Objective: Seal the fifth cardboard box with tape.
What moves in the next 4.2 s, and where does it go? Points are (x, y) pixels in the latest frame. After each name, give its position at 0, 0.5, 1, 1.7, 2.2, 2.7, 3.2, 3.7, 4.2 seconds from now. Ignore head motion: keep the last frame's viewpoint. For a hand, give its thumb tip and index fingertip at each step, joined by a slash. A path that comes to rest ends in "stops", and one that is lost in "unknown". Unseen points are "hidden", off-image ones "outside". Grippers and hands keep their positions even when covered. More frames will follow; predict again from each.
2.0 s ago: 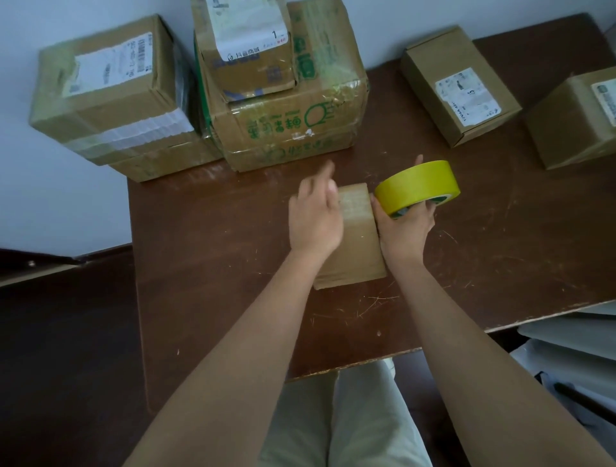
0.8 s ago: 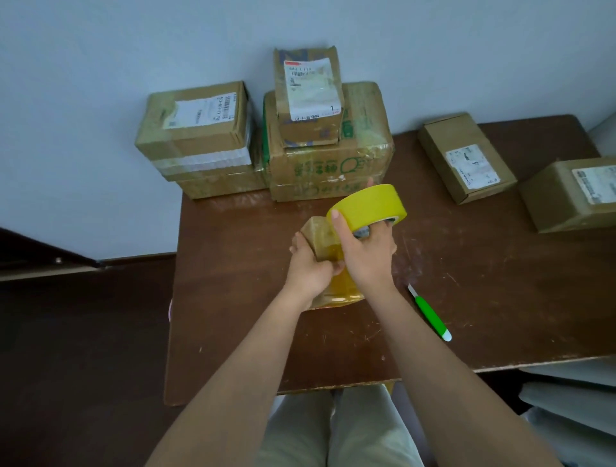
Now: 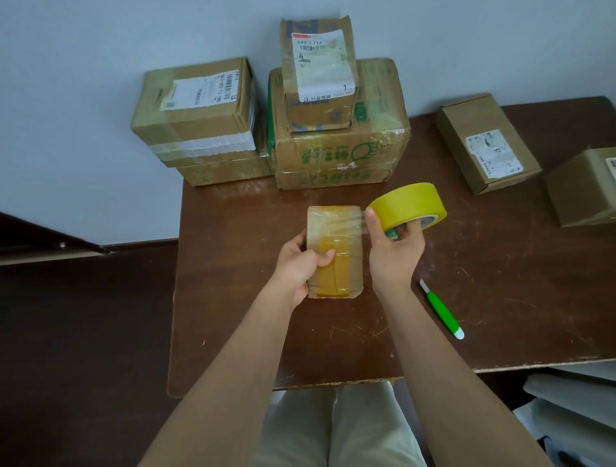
small cardboard box with red and yellow tape: (335, 251) (335, 252) (347, 251) (347, 250) (347, 251) (350, 250) (355, 258) (346, 255) (358, 253)
yellow tape roll: (406, 209) (398, 217) (405, 221) (421, 196) (417, 213) (403, 220) (403, 222) (416, 227) (402, 201)
left hand: (336, 256)/(322, 232) (336, 256)/(321, 233) (377, 259)/(311, 204) (380, 255)/(315, 212) (379, 255)/(315, 214) (366, 239)/(326, 198) (355, 197)/(334, 204) (349, 186)/(349, 199) (372, 235)/(316, 199)
right hand: (369, 209)/(382, 210) (364, 221)/(379, 216) (383, 213)/(387, 201) (385, 199)/(388, 190) (388, 209)/(397, 198) (373, 223)/(372, 226) (373, 223)/(376, 241) (386, 209)/(396, 184) (354, 195)/(363, 167)

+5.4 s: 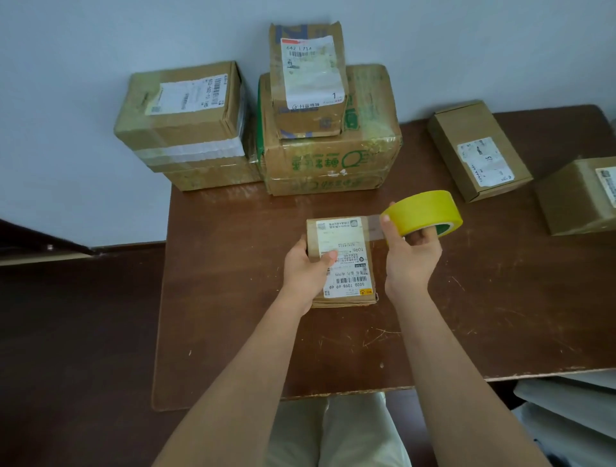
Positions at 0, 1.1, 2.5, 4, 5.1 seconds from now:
small cardboard box with red and yellow tape: (342, 261) (342, 261) (370, 242) (349, 260) (358, 283)
yellow tape roll: (422, 216) (403, 222) (424, 175) (411, 211) (385, 202)
left hand: (334, 256)/(329, 239) (333, 251)/(306, 213) (384, 239)/(349, 185) (352, 261)/(323, 219) (324, 241)/(321, 246)
right hand: (384, 218)/(398, 210) (370, 230)/(371, 240) (369, 178)/(371, 191) (373, 214)/(381, 200) (353, 217)/(364, 238)

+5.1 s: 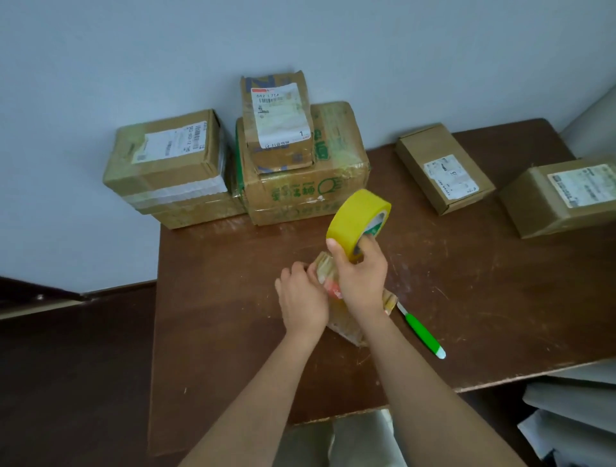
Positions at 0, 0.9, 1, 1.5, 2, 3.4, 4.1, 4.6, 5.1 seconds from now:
yellow tape roll: (359, 222) (346, 231) (326, 232) (307, 232) (307, 237) (317, 241) (306, 239) (305, 235) (275, 218)
green utility knife: (422, 331) (422, 331) (422, 331) (422, 331) (446, 300) (385, 271) (359, 285) (349, 283) (364, 274)
left hand: (308, 264)/(307, 270) (334, 264)/(340, 251) (328, 262)/(331, 253) (321, 263)/(317, 250) (321, 263)/(316, 252) (329, 267)/(325, 250) (314, 269)/(311, 253) (312, 267)/(310, 254) (286, 251)/(280, 234)
right hand: (331, 239)/(344, 258) (334, 245)/(342, 240) (349, 255)/(364, 237) (363, 272)/(371, 259) (436, 296)/(443, 301) (367, 263)/(371, 273) (332, 275)/(349, 286) (324, 273)/(343, 283) (352, 257)/(359, 270)

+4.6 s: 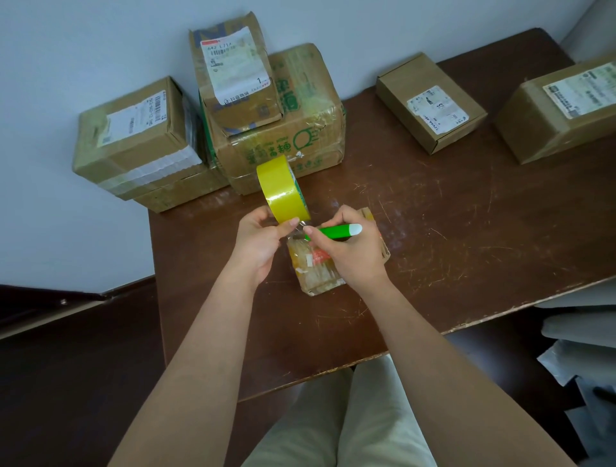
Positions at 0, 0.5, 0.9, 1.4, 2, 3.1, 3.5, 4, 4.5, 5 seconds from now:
yellow tape roll: (283, 191) (248, 178) (295, 174) (385, 181) (528, 161) (492, 193) (497, 195) stops
green utility knife: (333, 232) (348, 221) (424, 209) (407, 253) stops
left hand: (298, 224)/(293, 211) (268, 211)/(260, 195) (308, 213)/(305, 193) (394, 227)/(390, 201) (468, 240)/(446, 211) (463, 234)/(431, 220) (469, 208)/(454, 205) (292, 207)/(294, 205) (295, 220)/(297, 237) (308, 226)/(305, 231)
right hand: (307, 226)/(328, 235) (335, 206)/(343, 219) (414, 210)/(420, 199) (412, 165)/(396, 184) (476, 194)/(488, 173) (471, 229)/(477, 213) (486, 237)/(495, 227) (407, 208)/(407, 217) (369, 199)/(366, 212) (369, 200)/(366, 217)

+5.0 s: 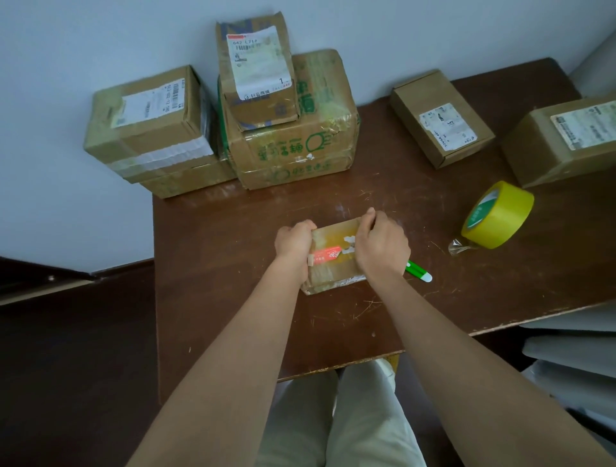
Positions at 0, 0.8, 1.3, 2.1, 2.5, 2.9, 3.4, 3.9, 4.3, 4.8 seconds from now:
small cardboard box with red and yellow tape: (336, 255) (328, 248) (321, 233) (319, 253) (320, 257) (269, 163) (141, 74) (162, 75) stops
left hand: (313, 227)/(309, 232) (297, 214)/(291, 223) (280, 195)/(276, 208) (291, 213)/(273, 222) (271, 224)/(280, 243) (179, 138)/(228, 151) (61, 64)/(124, 72) (93, 71)/(103, 102) outside (427, 109)/(427, 107)
right hand: (375, 208)/(369, 224) (347, 220)/(362, 220) (355, 194)/(356, 206) (345, 212)/(351, 217) (351, 225)/(347, 231) (283, 110)/(294, 94) (128, 73)/(145, 60) (263, 87)/(243, 89) (376, 80)/(356, 78) (527, 81)/(510, 74)

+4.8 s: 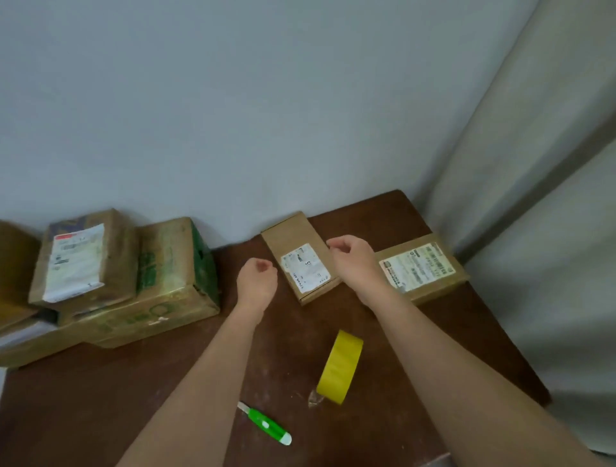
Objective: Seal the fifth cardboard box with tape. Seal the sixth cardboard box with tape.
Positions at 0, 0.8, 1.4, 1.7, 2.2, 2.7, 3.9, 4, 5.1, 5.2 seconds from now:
flat cardboard box with white labels: (301, 257) (298, 254) (244, 264) (72, 402) outside (51, 453) (132, 437) (147, 431) (89, 441) (92, 438)
left hand: (269, 267)/(270, 263) (292, 242)/(284, 263) (238, 282)/(264, 276) outside/(94, 407) outside outside (42, 400)/(71, 413) (48, 399)/(82, 405) (61, 439)/(74, 441) (55, 433)/(74, 433)
right hand: (336, 249)/(327, 239) (322, 230)/(319, 253) (303, 253)/(301, 274) (172, 354)/(161, 392) outside (36, 416)/(56, 396) (161, 430)/(162, 435) (195, 427)/(181, 441) outside outside

